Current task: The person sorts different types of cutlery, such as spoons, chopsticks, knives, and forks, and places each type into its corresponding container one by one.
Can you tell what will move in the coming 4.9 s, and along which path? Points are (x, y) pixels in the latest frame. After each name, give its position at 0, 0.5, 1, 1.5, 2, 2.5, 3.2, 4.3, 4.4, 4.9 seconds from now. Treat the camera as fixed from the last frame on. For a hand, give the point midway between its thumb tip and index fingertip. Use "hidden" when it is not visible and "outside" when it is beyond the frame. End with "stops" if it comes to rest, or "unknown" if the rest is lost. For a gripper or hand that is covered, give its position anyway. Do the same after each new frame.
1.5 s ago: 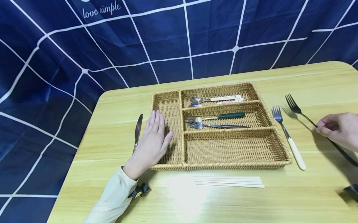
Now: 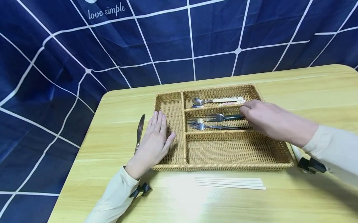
black fork: (242, 117) (231, 120) (222, 118) (220, 120) stops
cream-handled fork: (294, 149) (294, 149) (294, 149) (294, 149) (294, 149) (294, 149) (289, 139) (296, 131) (296, 130) (300, 121)
right hand: (257, 121) (247, 121) (234, 117) (230, 121) (243, 109) (289, 119) (300, 151) unknown

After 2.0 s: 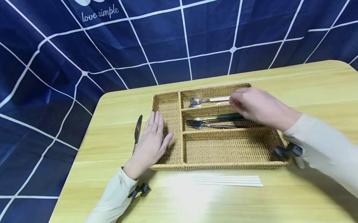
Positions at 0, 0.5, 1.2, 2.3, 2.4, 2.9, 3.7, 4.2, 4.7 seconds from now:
cream-handled fork: (298, 161) (298, 161) (286, 136) (292, 128) (293, 128) (295, 118) (275, 110) (254, 107) (237, 115)
right hand: (239, 107) (285, 117) (298, 147) unknown

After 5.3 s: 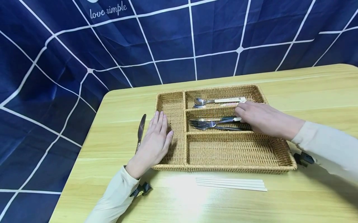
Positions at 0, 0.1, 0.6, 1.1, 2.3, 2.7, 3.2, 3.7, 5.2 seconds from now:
metal table knife: (140, 136) (140, 136) (140, 136) (140, 136) (140, 136) (140, 136) (140, 136) (140, 136) (138, 144)
right hand: (253, 119) (249, 121) (246, 124) (261, 111) (271, 113) (264, 163) (275, 125) (280, 123) (280, 117)

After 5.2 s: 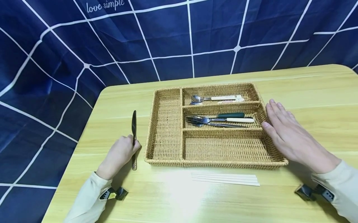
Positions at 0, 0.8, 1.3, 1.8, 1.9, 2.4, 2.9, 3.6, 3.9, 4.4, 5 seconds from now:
metal table knife: (134, 140) (131, 131) (142, 127) (155, 123) (156, 124) (165, 124) (167, 126) (168, 128) stops
left hand: (139, 146) (135, 137) unknown

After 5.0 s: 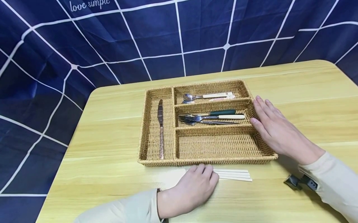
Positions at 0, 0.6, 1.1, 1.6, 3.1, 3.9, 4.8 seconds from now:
white chopstick: (220, 178) (219, 177) (220, 179) (220, 184) (210, 141) (210, 136) (213, 135)
left hand: (215, 181) (214, 173) (212, 184) (215, 188) (208, 140) (206, 141) (213, 182)

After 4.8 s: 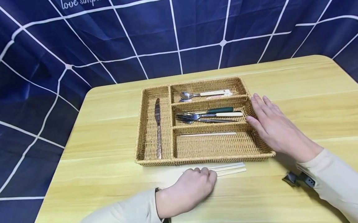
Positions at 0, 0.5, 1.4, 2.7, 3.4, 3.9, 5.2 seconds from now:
white chopstick: (216, 176) (216, 182) (228, 179) (210, 139) (209, 137) (217, 139) (217, 139)
left hand: (211, 181) (214, 189) (227, 188) (208, 142) (203, 141) (219, 142) (214, 175)

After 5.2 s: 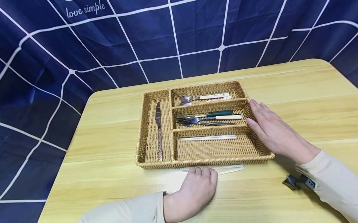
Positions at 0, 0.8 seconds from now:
white chopstick: (215, 175) (224, 186)
left hand: (214, 177) (226, 187)

